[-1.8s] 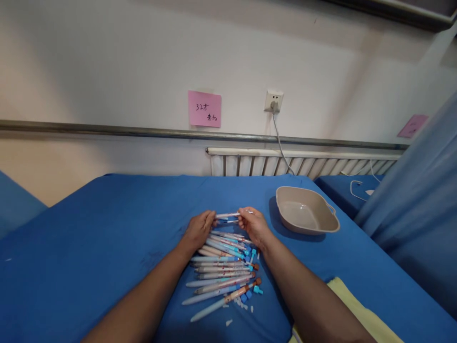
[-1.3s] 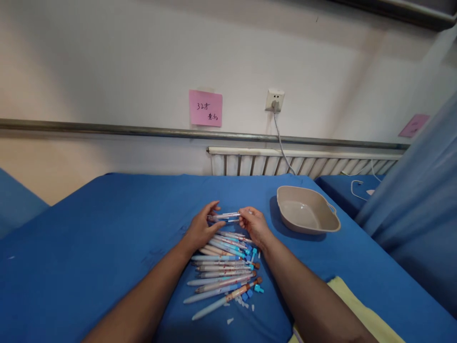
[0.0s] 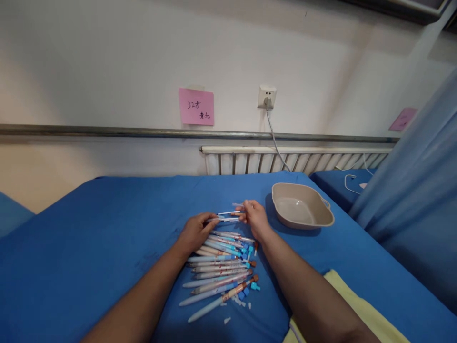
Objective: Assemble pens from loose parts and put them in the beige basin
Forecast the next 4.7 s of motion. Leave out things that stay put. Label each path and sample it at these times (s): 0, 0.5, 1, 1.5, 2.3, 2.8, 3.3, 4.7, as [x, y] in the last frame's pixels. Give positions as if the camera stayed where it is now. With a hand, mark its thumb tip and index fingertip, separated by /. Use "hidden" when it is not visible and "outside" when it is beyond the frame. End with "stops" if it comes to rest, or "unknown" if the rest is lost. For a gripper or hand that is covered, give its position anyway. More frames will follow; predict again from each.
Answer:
white patterned pen: [226, 233] [226, 233] [226, 233] [226, 233] [224, 233] [219, 230] [218, 226] [222, 221]
left hand: [218, 221]/[219, 221] [217, 224]/[217, 222] [211, 223]/[211, 220] [213, 225]/[212, 228] [214, 236]/[216, 231] [217, 233]/[220, 224] [215, 228]/[216, 220] [206, 220]/[205, 217]
right hand: [244, 200]/[244, 206] [237, 210]/[238, 211] [246, 205]/[246, 206] [238, 224]/[236, 222] [230, 235]/[233, 233] [228, 228]/[229, 229] [230, 224]/[232, 226] [243, 217]/[243, 219]

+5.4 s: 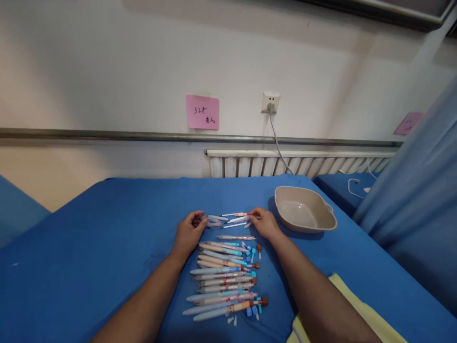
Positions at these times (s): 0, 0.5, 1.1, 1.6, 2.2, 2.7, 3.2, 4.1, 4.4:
white patterned pen: [236, 237] [236, 237] [228, 228] [227, 229] [227, 229] [226, 230] [226, 230] [236, 225] [237, 224]
left hand: [208, 218]/[205, 213] [211, 226]/[210, 218] [211, 223]/[211, 217] [219, 228]/[221, 227] [218, 227]/[223, 223] [219, 227]/[222, 221] [220, 230]/[223, 219] [208, 218]/[207, 221] [209, 219]/[208, 221]
right hand: [251, 217]/[249, 217] [245, 226]/[243, 225] [237, 232]/[235, 231] [233, 232]/[231, 231] [233, 232]/[232, 231] [233, 232]/[232, 231] [233, 232]/[233, 231] [244, 223]/[242, 225] [249, 222]/[247, 224]

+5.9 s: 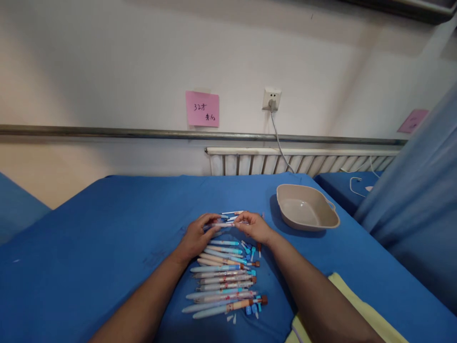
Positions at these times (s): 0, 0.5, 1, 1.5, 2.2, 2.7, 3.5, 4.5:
pink patterned pen: [226, 225] [226, 224] [214, 221] [212, 222] [206, 228] hidden hidden hidden
left hand: [219, 227]/[220, 216] [214, 221]/[216, 225] [212, 224]/[213, 220] [211, 222]/[212, 222] [204, 218]/[202, 224] [211, 225]/[213, 221] [209, 238]/[212, 232] [216, 237]/[215, 220]
right hand: [234, 225]/[236, 225] [236, 224]/[238, 224] [244, 220]/[245, 222] [244, 222]/[243, 223] [245, 223]/[243, 223] [236, 236]/[233, 232] [233, 231]/[235, 232] [230, 227]/[232, 229]

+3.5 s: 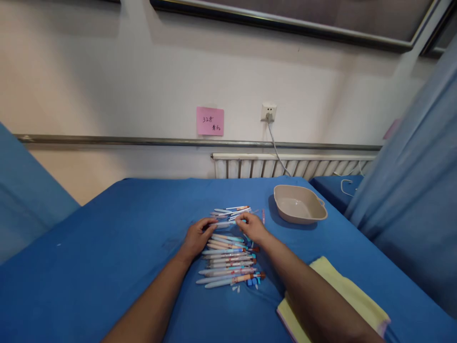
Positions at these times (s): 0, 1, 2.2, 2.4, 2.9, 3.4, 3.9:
light blue pen: [226, 224] [227, 220] [239, 214] [240, 215] hidden hidden hidden
left hand: [216, 226]/[218, 222] [221, 225]/[221, 213] [206, 215]/[206, 214] [204, 215]/[204, 213] [208, 220]/[210, 216] [212, 221]/[214, 218] [212, 221]/[214, 218]
right hand: [236, 221]/[238, 222] [233, 216]/[235, 220] [243, 210]/[244, 214] [243, 210]/[242, 213] [233, 235]/[231, 229] [230, 239]/[227, 236] [231, 236]/[231, 234]

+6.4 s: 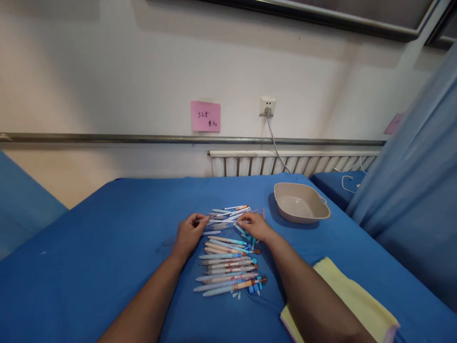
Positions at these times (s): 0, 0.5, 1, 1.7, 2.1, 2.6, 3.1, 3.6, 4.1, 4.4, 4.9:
pale blue pen: [226, 221] [236, 217] [232, 218] hidden hidden hidden hidden hidden hidden hidden hidden
peach pen: [223, 244] [223, 244] [223, 244] [224, 225] [223, 226] [223, 225] [214, 222] [212, 225] hidden hidden hidden
left hand: [210, 218]/[207, 222] [201, 214]/[199, 218] [205, 218]/[204, 218] [214, 225]/[216, 220] [215, 223]/[217, 223] [218, 227]/[218, 219] [208, 221]/[208, 218] [212, 224]/[211, 220] [212, 224]/[212, 221] [219, 235]/[219, 233] [218, 231]/[218, 229]
right hand: [238, 223]/[237, 224] [243, 220]/[242, 221] [240, 224]/[239, 219] [233, 226]/[232, 229] [232, 224]/[233, 226] [233, 224]/[233, 225] [244, 216]/[245, 220] [245, 219]/[245, 217] [257, 203]/[258, 208] [245, 218]/[246, 217] [232, 246]/[226, 243]

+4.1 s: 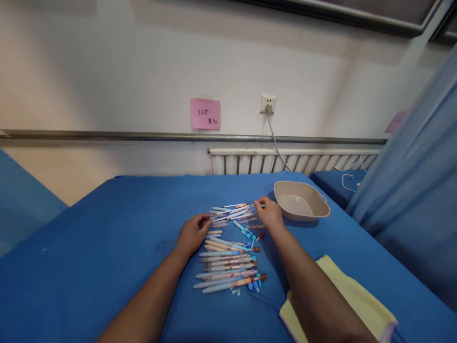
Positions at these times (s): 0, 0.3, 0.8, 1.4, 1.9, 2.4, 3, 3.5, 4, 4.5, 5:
pale blue pen: [226, 241] [226, 241] [222, 239] [225, 224] [225, 223] [223, 224] [213, 219] [212, 223] hidden hidden hidden
left hand: [211, 222]/[211, 218] [219, 232]/[219, 231] [217, 229]/[218, 227] [219, 229]/[222, 227] [218, 224]/[220, 220] [219, 227]/[220, 215] [211, 218]/[211, 213] [209, 217]/[208, 213] [219, 224]/[221, 216] [212, 221]/[214, 219] [211, 220]/[213, 217]
right hand: [256, 201]/[257, 206] [244, 216]/[245, 215] [232, 243]/[226, 241] [232, 220]/[237, 225] [232, 221]/[237, 224] [233, 221]/[236, 223] [242, 214]/[244, 217] [244, 213]/[244, 215] [239, 212]/[243, 219] [248, 210]/[250, 214] [233, 240]/[229, 240]

